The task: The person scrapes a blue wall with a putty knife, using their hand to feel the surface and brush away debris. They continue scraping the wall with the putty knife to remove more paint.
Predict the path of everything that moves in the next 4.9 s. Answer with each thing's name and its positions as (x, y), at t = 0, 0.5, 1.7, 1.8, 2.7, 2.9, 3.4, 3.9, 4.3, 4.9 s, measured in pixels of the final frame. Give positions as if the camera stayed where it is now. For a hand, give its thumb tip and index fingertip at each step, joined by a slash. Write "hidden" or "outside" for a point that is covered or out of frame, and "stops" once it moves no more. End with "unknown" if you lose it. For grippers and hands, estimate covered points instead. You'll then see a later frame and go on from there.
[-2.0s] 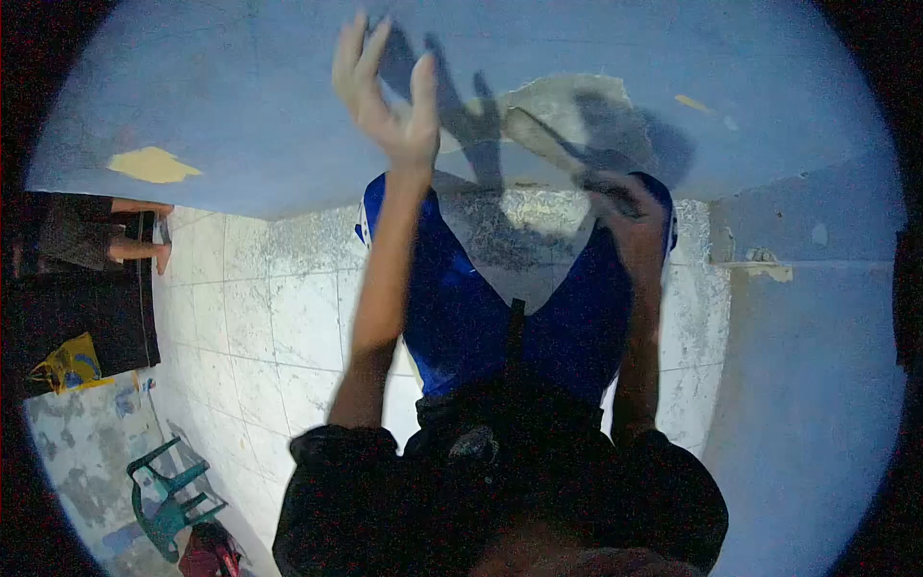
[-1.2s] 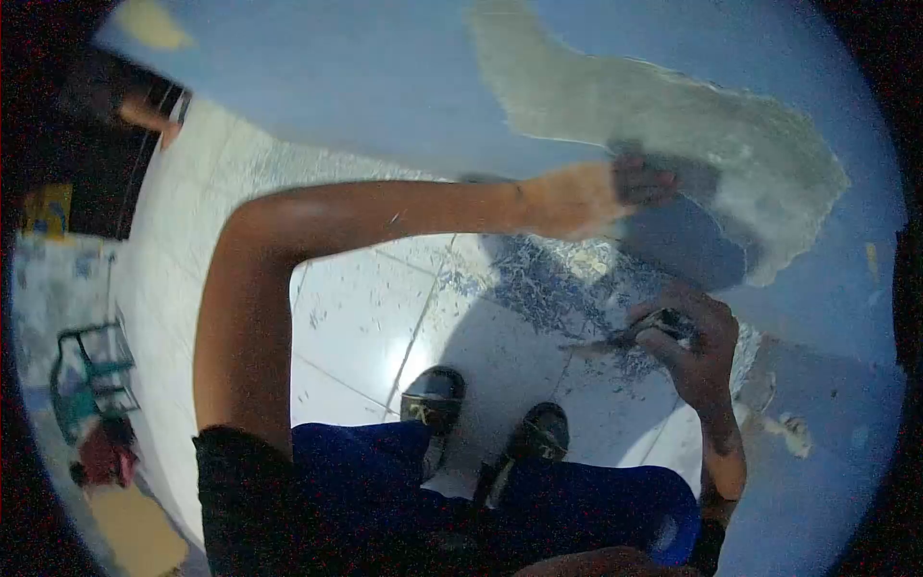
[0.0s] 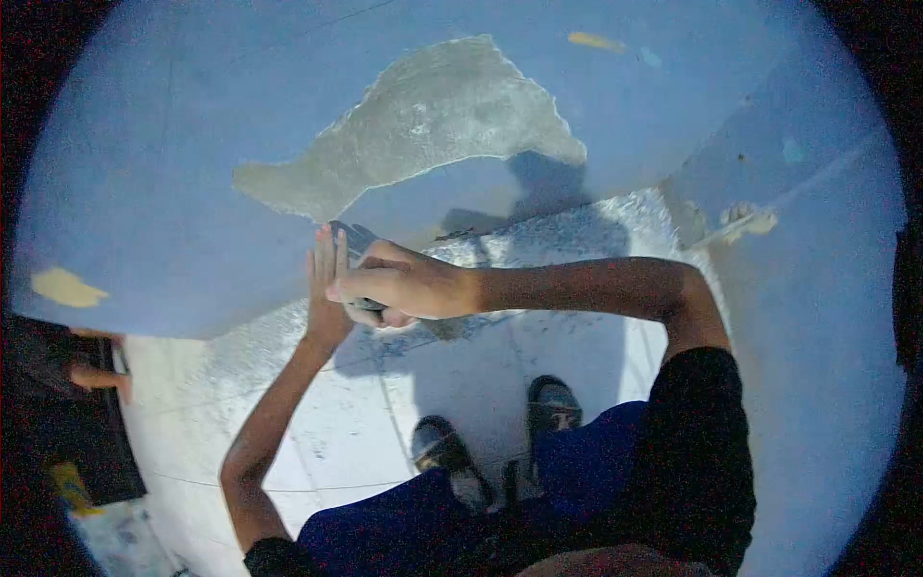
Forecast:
putty knife with black handle: (387, 309) (535, 108) (584, 169) (585, 157) (587, 171) (594, 163) (600, 161) (598, 170) (592, 194) (580, 203)
left hand: (367, 279)/(338, 227) (353, 304)/(312, 259) (371, 362)/(372, 339) (374, 361)/(377, 339) (376, 372)/(377, 352) (374, 369)/(376, 349) (379, 375)/(379, 355) (381, 377)/(383, 355) (379, 380)/(380, 363) (378, 383)/(378, 368)
right hand: (329, 291)/(381, 320) outside/(604, 61) (622, 148)/(605, 173) (652, 161)/(639, 185) (635, 162)/(621, 187) (668, 171)/(659, 197) (682, 169)/(666, 192) (676, 169)/(653, 187) (659, 169)/(638, 188) (653, 169)/(630, 188)

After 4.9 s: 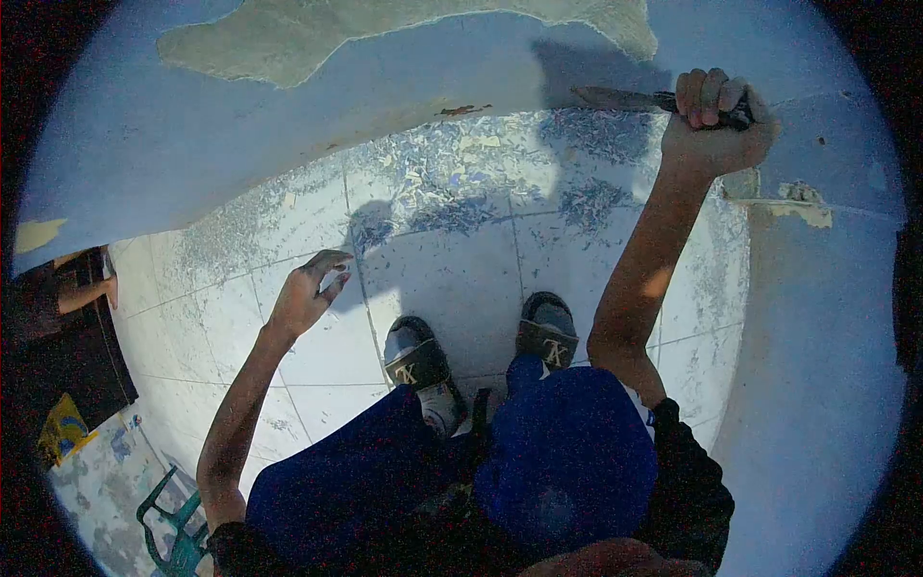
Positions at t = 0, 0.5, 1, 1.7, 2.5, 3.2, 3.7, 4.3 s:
putty knife with black handle: (652, 101) (655, 104) (694, 90) (702, 79) (691, 75) (700, 79) (713, 89) (705, 82)
right hand: (763, 102)/(726, 110) (764, 108)/(731, 114) (815, 159)/(764, 148) (813, 179)/(762, 151) (808, 160)/(764, 142) (822, 174)/(766, 149) (822, 192)/(771, 167) (814, 171)/(765, 151)

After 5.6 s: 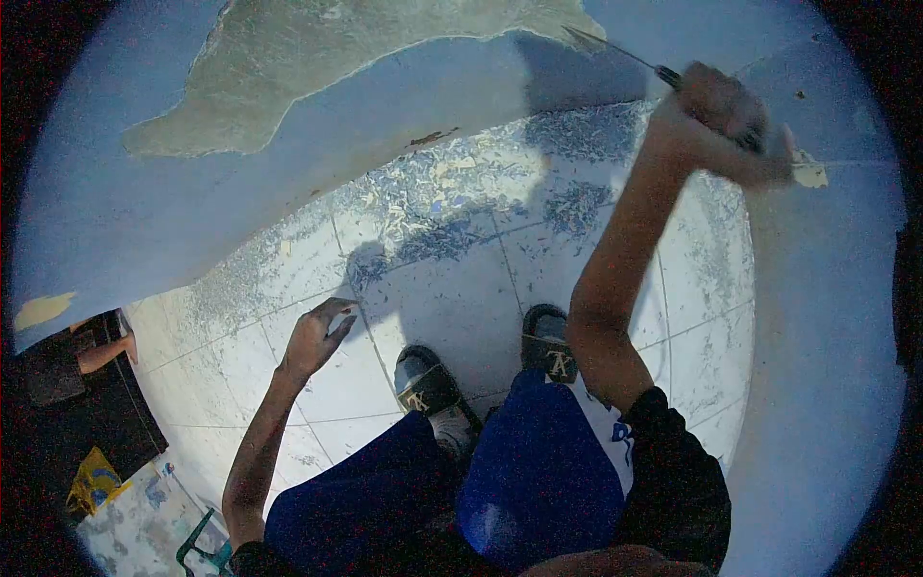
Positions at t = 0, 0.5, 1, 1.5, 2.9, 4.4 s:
putty knife with black handle: (655, 68) (648, 67) (668, 78) (664, 72) (676, 83) (649, 74)

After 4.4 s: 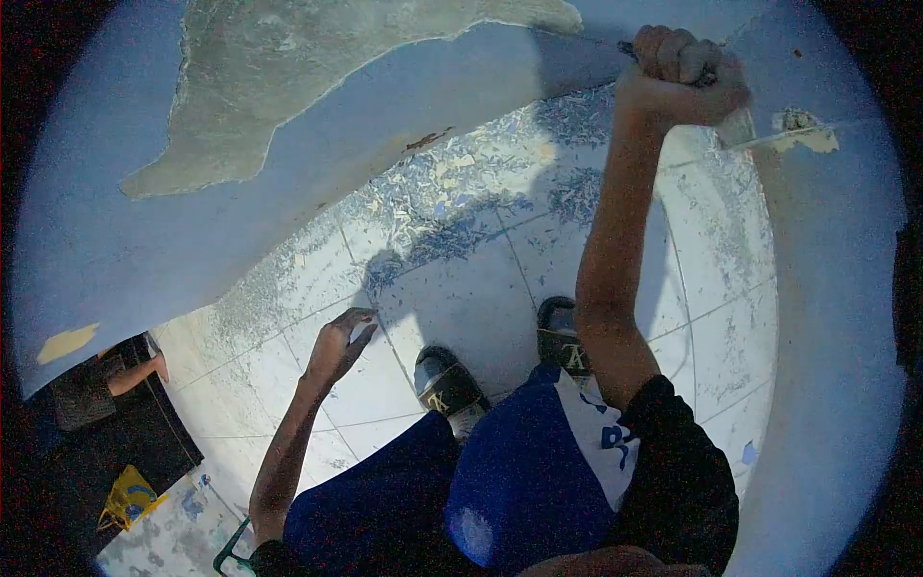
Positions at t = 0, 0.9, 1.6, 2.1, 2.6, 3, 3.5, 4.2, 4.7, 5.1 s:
putty knife with black handle: (620, 46) (640, 52) (671, 128) (722, 164) (801, 127) outside (567, 9) (571, 5) (584, 23) (581, 23)
left hand: (372, 329)/(371, 314) (374, 332)/(373, 318) (456, 112)/(474, 40) (482, 96)/(521, 25) (521, 82)/(561, 44) (470, 77)/(483, 20) (422, 167)/(434, 129) (405, 198)/(408, 179) stops
right hand: (775, 96)/(718, 105) (761, 84)/(709, 91) (788, 177)/(744, 181) (812, 215)/(780, 216) unknown

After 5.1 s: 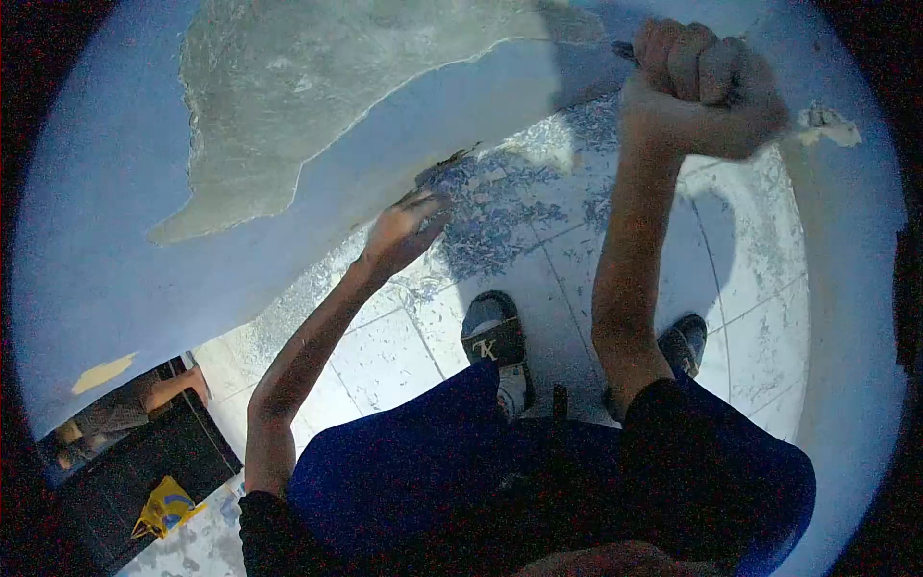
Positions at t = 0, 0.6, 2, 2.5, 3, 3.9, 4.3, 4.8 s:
putty knife with black handle: (616, 48) (653, 56) (656, 173) (656, 183) (653, 187) (649, 177) (582, 113) (571, 207)
left hand: (442, 219)/(443, 203) (445, 221)/(447, 207) (542, 140)/(558, 68) (545, 149)/(568, 80) (534, 144)/(551, 66) (526, 127)/(518, 55) (568, 236)/(560, 158) (530, 201)/(514, 203)
right hand: (800, 100)/(744, 110) (805, 107)/(758, 124) (776, 202)/(731, 215) (775, 200)/(732, 222) (769, 197)/(729, 220) (772, 172)/(734, 198) outside/(627, 21) (605, 224)/(613, 226)

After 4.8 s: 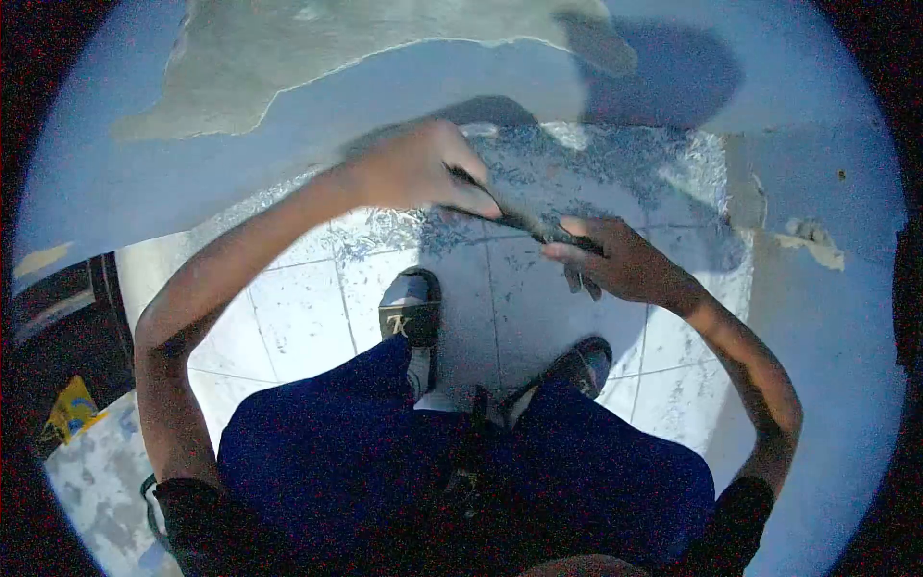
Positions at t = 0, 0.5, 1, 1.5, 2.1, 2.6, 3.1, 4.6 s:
putty knife with black handle: (531, 225) (620, 120) (620, 93) (619, 96) (601, 77) (626, 98) (618, 95) (651, 113)
left hand: (491, 205)/(474, 200) (532, 101)/(521, 110) (544, 108)/(540, 108) (570, 55)/(601, 58) (544, 40)/(576, 51) (577, 59)/(612, 62) (572, 56)/(599, 63) (616, 59)/(656, 91)
right hand: (559, 255)/(567, 257) (646, 164)/(645, 151) (643, 132)/(648, 122) (633, 142)/(636, 128) (617, 121)/(624, 111) (640, 138)/(644, 135) (629, 130)/(637, 121) (654, 142)/(659, 125)

